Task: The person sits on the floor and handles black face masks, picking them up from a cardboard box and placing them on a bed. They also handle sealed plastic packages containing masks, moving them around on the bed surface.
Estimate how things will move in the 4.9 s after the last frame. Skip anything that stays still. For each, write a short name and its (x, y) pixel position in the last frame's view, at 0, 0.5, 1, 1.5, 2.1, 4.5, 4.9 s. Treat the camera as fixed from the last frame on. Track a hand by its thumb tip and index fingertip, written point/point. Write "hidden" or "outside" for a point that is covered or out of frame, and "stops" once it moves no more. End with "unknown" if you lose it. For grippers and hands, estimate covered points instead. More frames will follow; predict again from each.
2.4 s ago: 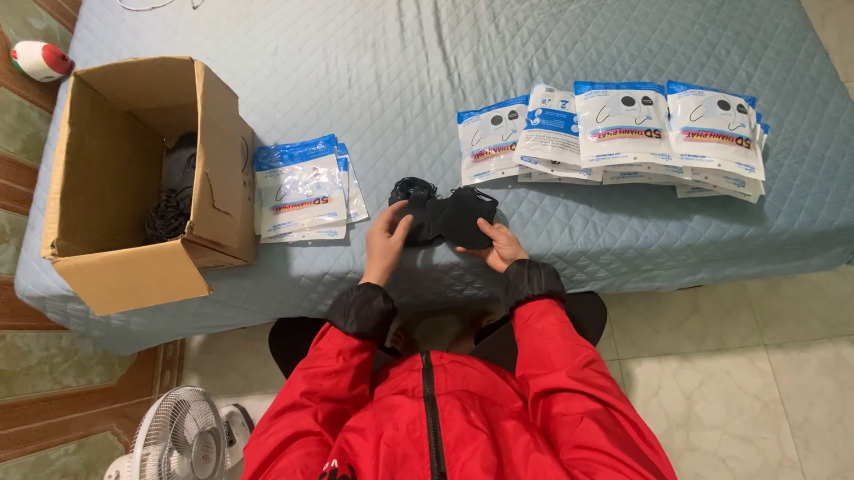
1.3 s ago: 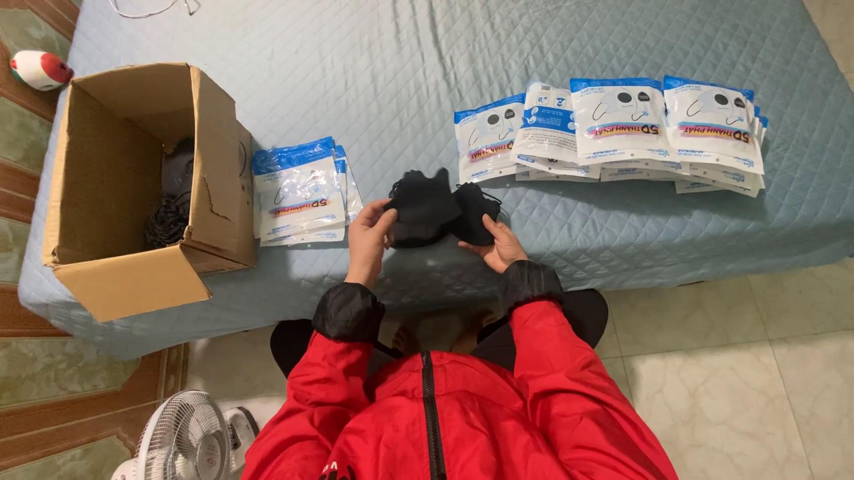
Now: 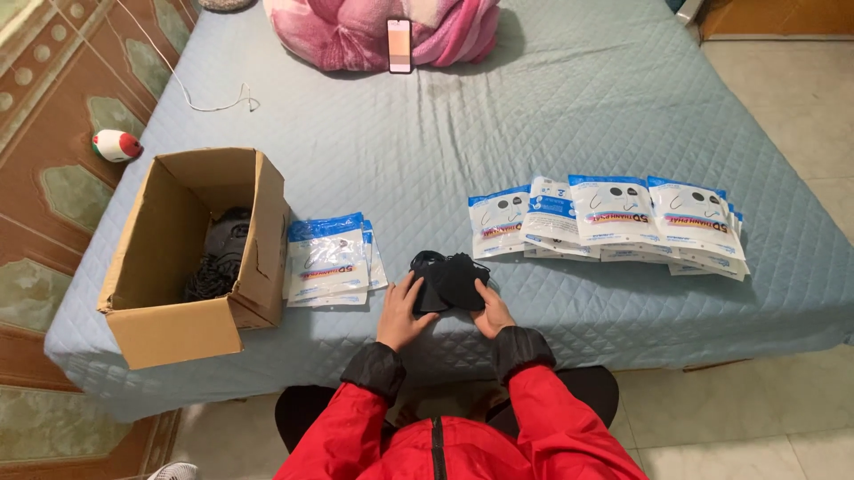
stack of black face masks: (460, 281) (461, 282) (481, 291) (472, 304) (472, 305) (461, 333) (464, 335)
left hand: (438, 315)/(423, 276) (437, 312)/(427, 278) (433, 303)/(418, 273) (449, 306)/(436, 279) (435, 301)/(435, 302) (449, 327)/(448, 324) (448, 328)/(446, 324)
right hand: (475, 275)/(466, 271) (476, 278)/(467, 272) (506, 285)/(490, 284) (489, 303)/(477, 297) (495, 304)/(484, 301) unknown

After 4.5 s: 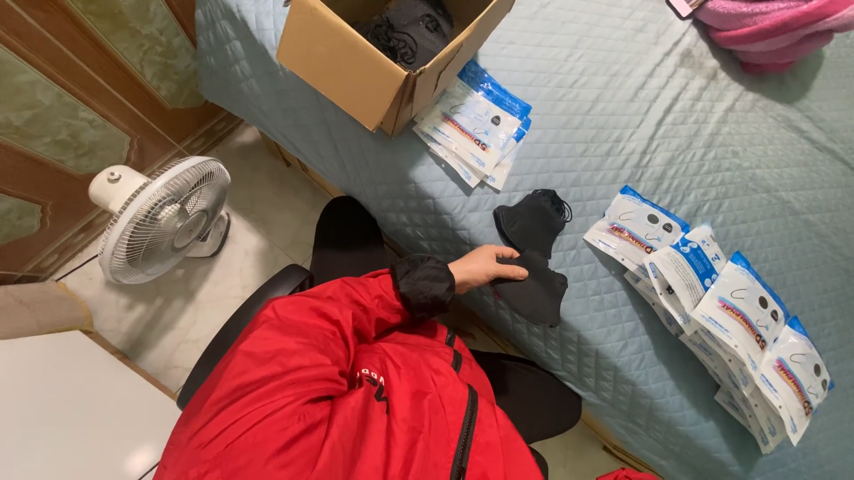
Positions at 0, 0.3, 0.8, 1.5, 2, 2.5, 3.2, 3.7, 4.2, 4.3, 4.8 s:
stack of black face masks: (532, 289) (534, 292) (532, 290) (525, 285) (519, 287) (527, 286) (541, 291) (545, 292) (564, 279) (563, 280) (581, 279)
left hand: (530, 276)/(526, 272) (529, 276)/(526, 271) (528, 273)/(524, 268) (519, 272)/(523, 269) (514, 271)/(511, 268) (523, 270)/(521, 267) (543, 276)/(552, 255) (542, 278)/(550, 255) (542, 262)/(559, 250) (543, 259)/(555, 252) (530, 213)/(535, 206)

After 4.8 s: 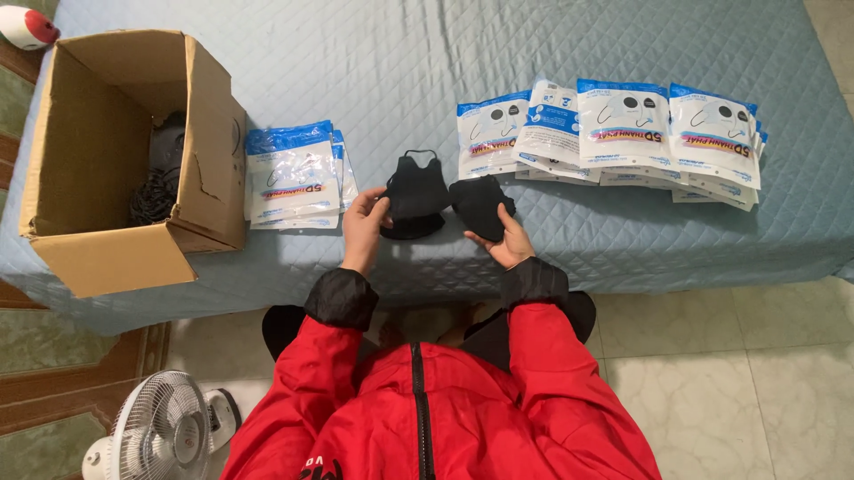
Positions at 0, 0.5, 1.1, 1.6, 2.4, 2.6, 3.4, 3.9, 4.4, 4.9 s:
stack of black face masks: (482, 208) (473, 205) (466, 209) (464, 208) (478, 201) (477, 202) (467, 208) (468, 209) (478, 209) (474, 204)
black face mask: hidden hidden hidden hidden hidden hidden hidden hidden (428, 176) (410, 192)
left hand: (387, 203)/(387, 193) (378, 219)/(378, 206) (419, 205)/(413, 187) (435, 206)/(428, 194) (381, 207)/(380, 192) (382, 216)/(381, 200) (413, 200)/(412, 182) (443, 203)/(437, 189) (402, 196)/(402, 186) (381, 217)/(379, 202)
right hand: (500, 200)/(481, 204) (498, 198)/(476, 197) (482, 203)/(467, 204) (472, 207)/(460, 207) (487, 198)/(476, 201) (486, 197)/(474, 198) (490, 200)/(470, 200) (484, 201)/(466, 204) (490, 201)/(472, 201) (495, 199)/(479, 198)

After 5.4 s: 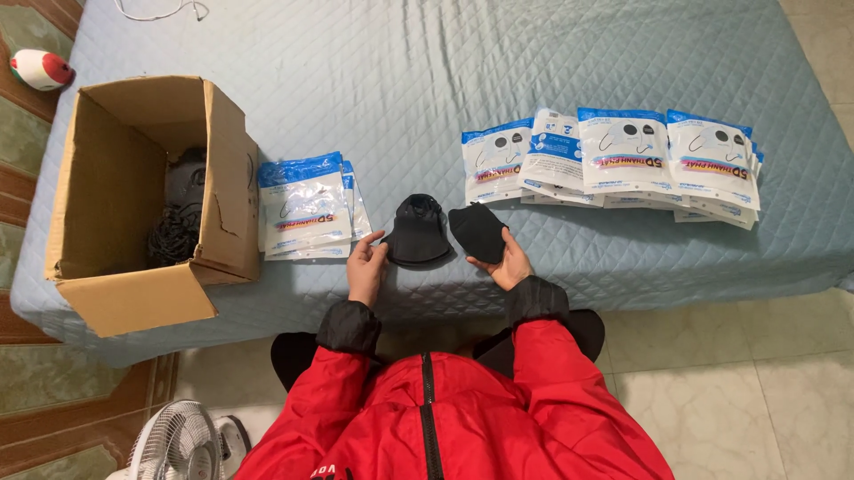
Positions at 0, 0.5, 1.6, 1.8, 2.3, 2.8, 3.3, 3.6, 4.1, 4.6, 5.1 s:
black face mask: hidden hidden hidden hidden (456, 241) (414, 230) stops
left hand: (384, 245)/(382, 232) (423, 271)/(393, 220) (451, 245)/(440, 213) (451, 241)/(445, 221) (432, 246)/(436, 235) (383, 246)/(383, 232) (382, 251)/(384, 235) (382, 251)/(384, 236) (378, 246)/(378, 231) (426, 235)/(419, 211) (437, 239)/(436, 233)
right hand: (504, 224)/(484, 225) (500, 224)/(480, 224) (484, 234)/(473, 231) (480, 236)/(470, 230) (483, 235)/(473, 231) (491, 230)/(482, 227) (493, 230)/(482, 227) (499, 228)/(484, 227) (492, 230)/(480, 228) (481, 236)/(476, 230) (473, 241)/(471, 230)

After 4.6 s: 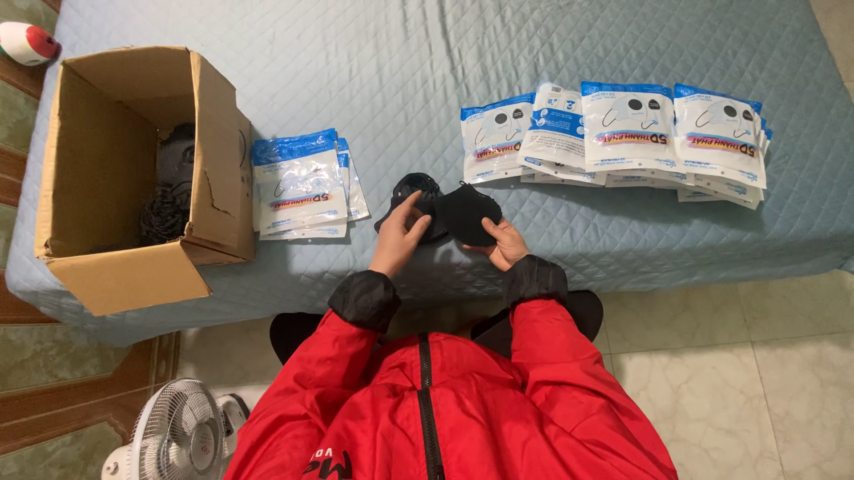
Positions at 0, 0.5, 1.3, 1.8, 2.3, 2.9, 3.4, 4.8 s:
black face mask: hidden (460, 220) (417, 212) (417, 213) (412, 209) (412, 209) (412, 209) hidden
black face mask: hidden hidden hidden hidden hidden hidden (463, 219) (409, 207)
left hand: (426, 216)/(418, 191) (437, 220)/(436, 214) (386, 223)/(385, 212) (386, 227)/(385, 213) (388, 222)/(387, 208) (443, 217)/(437, 194) (436, 221)/(435, 218) (426, 221)/(429, 201)

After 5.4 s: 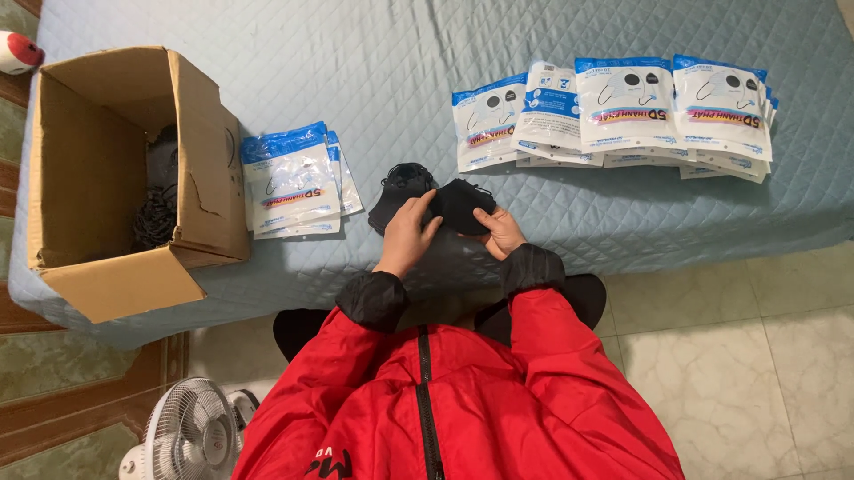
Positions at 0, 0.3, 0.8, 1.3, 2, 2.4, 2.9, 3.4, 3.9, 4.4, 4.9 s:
black face mask: hidden hidden (456, 207) (420, 193) (404, 202) (404, 202) hidden hidden hidden hidden hidden
black face mask: hidden hidden hidden hidden hidden (452, 208) (439, 202) (406, 205) (400, 199) (400, 199) hidden
black face mask: hidden hidden hidden hidden hidden hidden hidden hidden hidden (455, 207) (437, 197)
left hand: (438, 217)/(434, 191) (439, 217)/(430, 190) (434, 217)/(430, 199) (387, 197)/(387, 182) (385, 210)/(377, 197) (429, 212)/(421, 195) (408, 203)/(406, 200) (371, 215)/(368, 206) (414, 208)/(409, 186) (433, 214)/(429, 200) (409, 201)/(408, 198)
right hand: (471, 209)/(466, 201) (472, 209)/(467, 201) (471, 207)/(466, 200) (482, 200)/(477, 201) (472, 203)/(471, 198) (463, 212)/(463, 205) (474, 209)/(472, 211) (487, 195)/(475, 196) (477, 205)/(473, 210) (476, 208)/(473, 211) (471, 209)/(467, 206)

